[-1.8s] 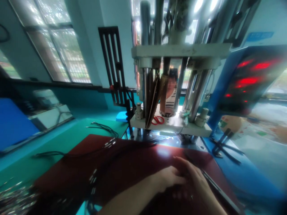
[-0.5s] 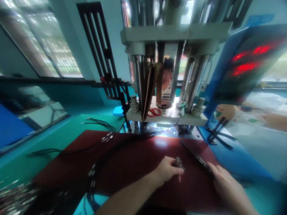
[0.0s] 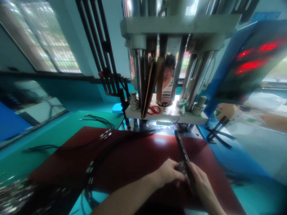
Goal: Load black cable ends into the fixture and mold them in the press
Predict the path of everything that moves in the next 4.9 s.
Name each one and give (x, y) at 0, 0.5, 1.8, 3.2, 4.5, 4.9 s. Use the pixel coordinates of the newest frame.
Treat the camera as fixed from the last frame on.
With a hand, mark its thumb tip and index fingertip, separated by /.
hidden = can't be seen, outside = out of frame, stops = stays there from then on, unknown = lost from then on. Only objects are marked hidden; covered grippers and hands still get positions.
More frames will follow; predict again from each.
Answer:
long metal fixture bar: (186, 161) (182, 161) (185, 163) (182, 161) (177, 160) (179, 161)
bunch of black cables with metal ends: (179, 169) (180, 170) (177, 161) (175, 158) (171, 171) (171, 172)
left hand: (186, 180)/(184, 180) (187, 181)/(185, 182) (182, 164)/(179, 167) (181, 163)/(178, 164) (176, 155)/(173, 157) (173, 150)/(171, 156)
right hand: (190, 164)/(184, 169) (186, 165)/(180, 163) (189, 165)/(186, 159) (187, 166)/(183, 158) (184, 167)/(181, 159) (187, 169)/(182, 160)

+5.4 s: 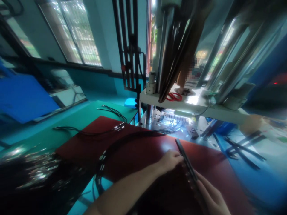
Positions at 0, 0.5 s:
left hand: (183, 158)/(182, 164) (176, 151)/(175, 155)

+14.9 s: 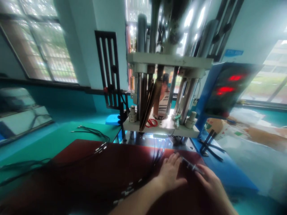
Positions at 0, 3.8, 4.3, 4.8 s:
bunch of black cables with metal ends: hidden (118, 167) (154, 185) (178, 196)
left hand: (187, 186)/(180, 159) (85, 201)/(111, 182) unknown

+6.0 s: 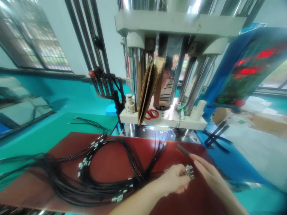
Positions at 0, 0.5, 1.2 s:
long metal fixture bar: (194, 158) (198, 168) (191, 165)
left hand: (190, 182)/(188, 178) (189, 183)/(187, 180) (191, 185)/(191, 186)
right hand: (196, 162)/(190, 157) (206, 186)/(204, 188) (197, 174)/(191, 169)

